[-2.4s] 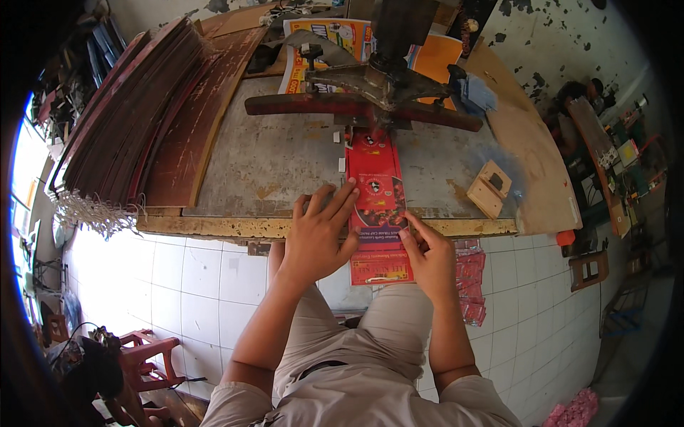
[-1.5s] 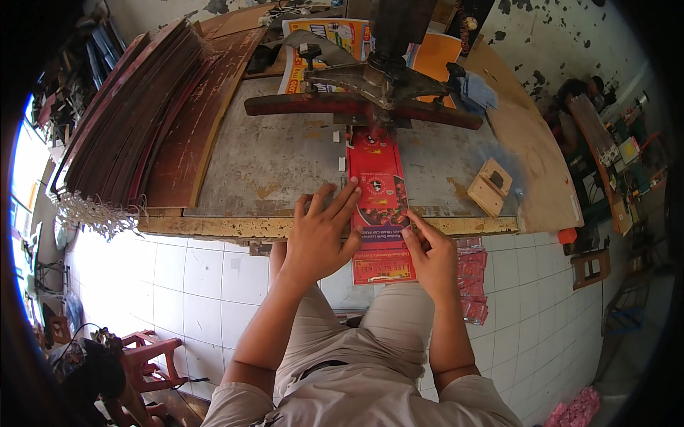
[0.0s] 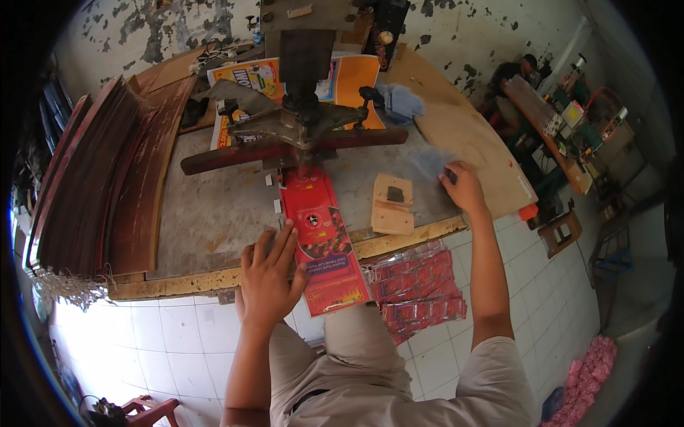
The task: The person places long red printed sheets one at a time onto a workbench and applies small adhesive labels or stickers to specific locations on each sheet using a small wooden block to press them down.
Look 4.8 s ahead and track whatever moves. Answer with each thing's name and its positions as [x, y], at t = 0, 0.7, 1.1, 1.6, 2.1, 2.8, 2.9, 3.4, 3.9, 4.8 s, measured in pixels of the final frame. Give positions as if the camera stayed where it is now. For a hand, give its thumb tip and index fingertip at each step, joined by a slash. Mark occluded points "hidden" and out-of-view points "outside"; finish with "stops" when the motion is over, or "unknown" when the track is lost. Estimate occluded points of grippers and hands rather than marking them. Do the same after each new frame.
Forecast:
small clear plastic piece: hidden [434, 167] [437, 166] [418, 160] [408, 164] [395, 189] stops
right hand: [445, 173]/[448, 167] [440, 179]/[452, 167] [443, 174]/[450, 167] [424, 166]/[427, 154] [412, 182]/[416, 166] [396, 204]/[393, 183] [397, 204]/[393, 183] [397, 204]/[389, 185] [397, 207]/[396, 183] [395, 207]/[401, 185]

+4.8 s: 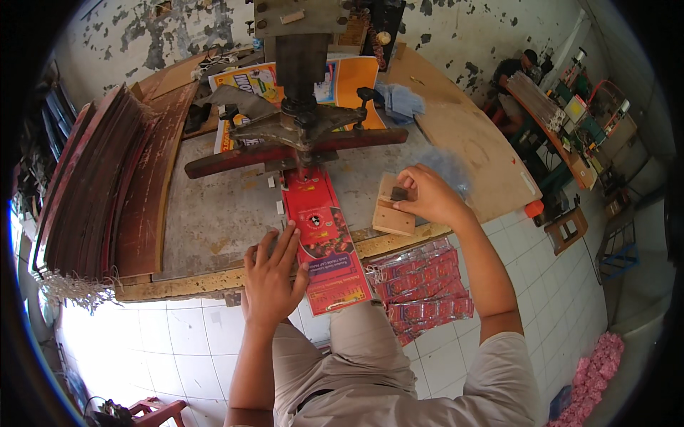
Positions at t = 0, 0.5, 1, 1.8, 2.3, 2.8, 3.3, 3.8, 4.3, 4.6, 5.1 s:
small wooden block: [394, 205] [394, 205] [387, 214] [304, 190] [304, 191] [306, 191] [403, 202] [434, 189] stops
right hand: [397, 207]/[403, 184] [404, 208]/[410, 184] [390, 252]/[386, 229] [314, 212]/[306, 194] [315, 213]/[312, 194] [317, 212]/[320, 191] [409, 236]/[416, 219] [392, 240]/[389, 226] [392, 253]/[384, 234] [366, 305]/[358, 269] [342, 310]/[344, 274]

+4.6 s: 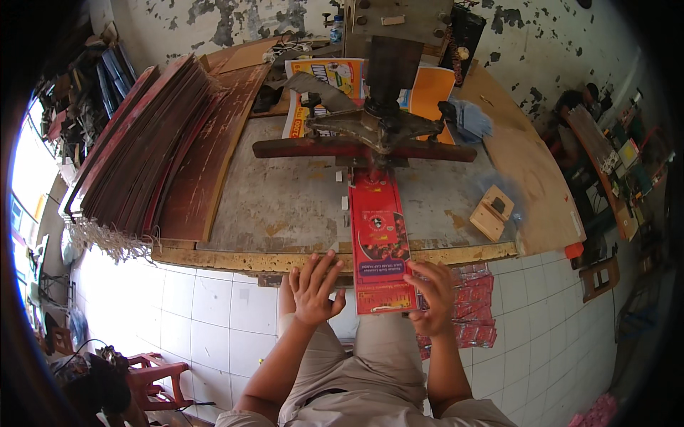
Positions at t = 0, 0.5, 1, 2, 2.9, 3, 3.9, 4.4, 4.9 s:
long red printed sheet: [379, 234] [378, 225] [383, 207] [379, 190] [371, 190] [375, 192] stops
left hand: [341, 286]/[337, 263] [311, 223]/[310, 206] [335, 145]/[335, 133] [346, 135]/[347, 122] [316, 219]/[317, 193] [340, 241]/[340, 210] [357, 255]/[355, 228] stops
right hand: [408, 313]/[407, 277] [382, 314]/[393, 279] [388, 315]/[395, 279] [385, 282]/[390, 247] [376, 255]/[382, 223] [378, 254]/[385, 222] [378, 256]/[385, 221] [381, 254]/[386, 221] [394, 253]/[401, 222]

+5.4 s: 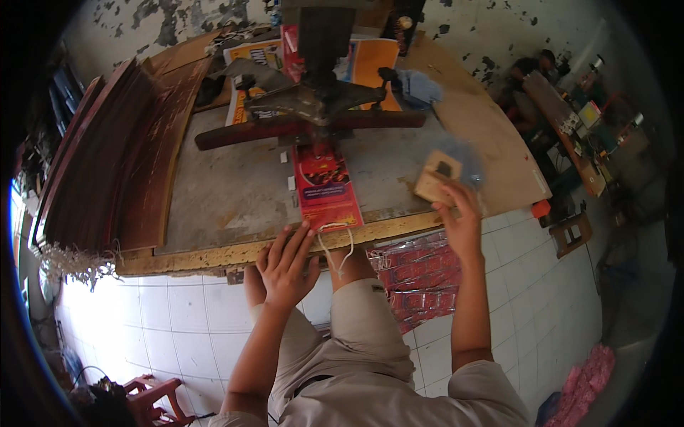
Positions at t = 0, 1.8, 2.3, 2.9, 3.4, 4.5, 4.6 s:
small wooden block: [438, 177] [408, 187] stops
small clear plastic piece: hidden hidden [445, 153] [469, 157] [350, 214] [317, 214] [315, 212]
left hand: [310, 255]/[309, 230] [310, 256]/[311, 233] [309, 257]/[309, 235] [309, 262]/[307, 238] [387, 256]/[373, 231] [330, 260]/[333, 245] [335, 260]/[330, 249]
right hand: [434, 205]/[442, 185] [454, 156]/[458, 154] [453, 151]/[454, 148] [478, 146]/[474, 147] [387, 240]/[377, 220] [348, 266]/[348, 246] [349, 267]/[345, 250]

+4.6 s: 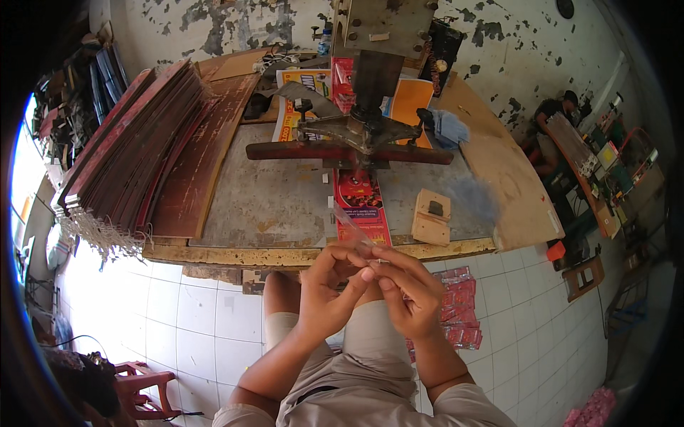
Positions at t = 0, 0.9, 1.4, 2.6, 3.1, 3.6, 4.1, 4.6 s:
small wooden block: [432, 217] [432, 217] [432, 217] [432, 217] [433, 216] [427, 223] [362, 214] [354, 192]
small clear plastic piece: [354, 226] [431, 200] [435, 203] [434, 204] hidden hidden hidden hidden
left hand: [365, 270]/[362, 260] [207, 220]/[203, 208] [206, 221]/[200, 207] [287, 242]/[283, 221] [383, 274]/[377, 243] stops
right hand: [377, 277]/[376, 260] [438, 197]/[436, 190] [449, 207]/[439, 198] [434, 222]/[434, 187] [428, 247]/[433, 226] [426, 261]/[428, 238] [373, 249]/[367, 225] [361, 216]/[357, 198]

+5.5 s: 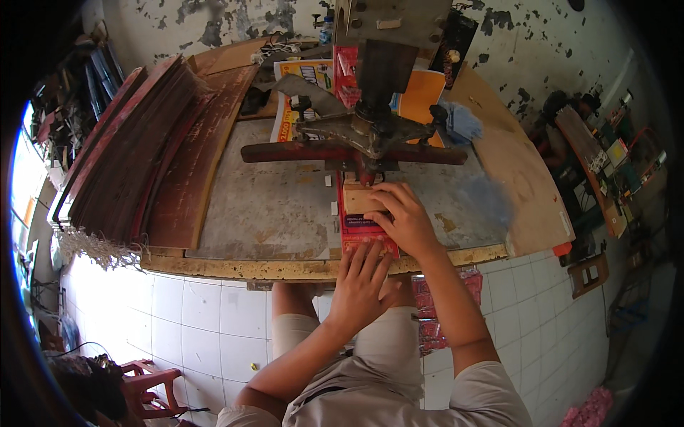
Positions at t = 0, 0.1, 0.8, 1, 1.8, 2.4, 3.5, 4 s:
long red printed sheet: [363, 221] [363, 221] [363, 221] [363, 221] [363, 221] [344, 205] [474, 283] [532, 343]
small wooden block: [360, 196] [361, 196] [487, 202] stops
left hand: [395, 284]/[388, 254] [395, 284]/[388, 254] [312, 281]/[298, 260] [312, 282]/[298, 261] [312, 283]/[301, 265] [316, 277]/[308, 258] [163, 252]/[140, 242] unknown
right hand: [369, 217]/[372, 197] [369, 217]/[374, 197] [479, 227]/[489, 214] [481, 225]/[489, 215] [395, 267]/[403, 248] [360, 262]/[363, 229] [575, 352]/[579, 340] [577, 350]/[587, 343]

